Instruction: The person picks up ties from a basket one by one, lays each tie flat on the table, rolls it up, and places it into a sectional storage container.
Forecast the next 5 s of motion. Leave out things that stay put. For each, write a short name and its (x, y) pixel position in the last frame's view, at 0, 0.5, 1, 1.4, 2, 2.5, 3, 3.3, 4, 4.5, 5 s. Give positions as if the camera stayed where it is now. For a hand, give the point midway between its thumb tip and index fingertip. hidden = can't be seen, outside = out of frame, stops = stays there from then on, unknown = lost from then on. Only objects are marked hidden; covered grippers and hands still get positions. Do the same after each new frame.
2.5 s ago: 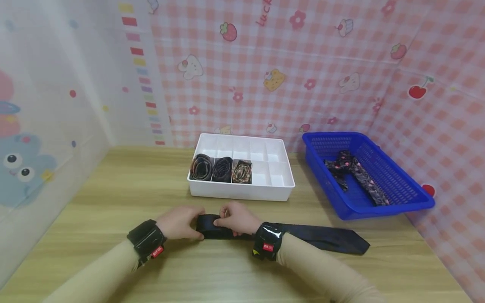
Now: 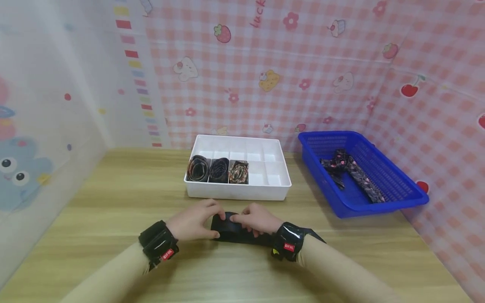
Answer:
dark navy tie: (229, 228) (221, 228) (230, 231) (236, 231) (215, 232) (228, 237) (218, 234) (205, 244) (214, 227) (216, 228) (229, 225)
left hand: (222, 223) (216, 222) (227, 217) (232, 225) (206, 223) (236, 225) (221, 220) (209, 233) (216, 221) (224, 223) (231, 222)
right hand: (237, 220) (230, 220) (234, 213) (243, 220) (229, 221) (235, 227) (226, 227) (216, 230) (223, 227) (223, 229) (237, 216)

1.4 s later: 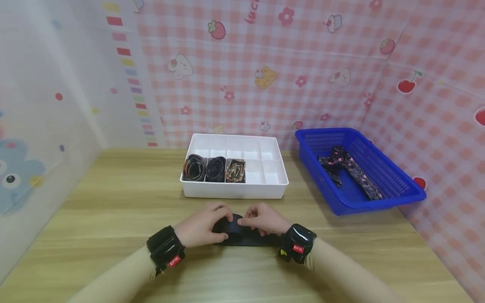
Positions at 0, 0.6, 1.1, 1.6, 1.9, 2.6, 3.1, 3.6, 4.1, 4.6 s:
dark navy tie: (233, 231) (211, 232) (225, 237) (215, 234) (202, 244) (211, 226) (213, 227) (226, 225) (238, 215) (251, 177)
left hand: (228, 225) (202, 223) (233, 224) (218, 220) (206, 233) (213, 221) (220, 223) (228, 221) (242, 214) (254, 168)
right hand: (240, 220) (226, 221) (232, 226) (223, 226) (213, 230) (220, 227) (220, 228) (233, 215) (244, 207) (273, 181)

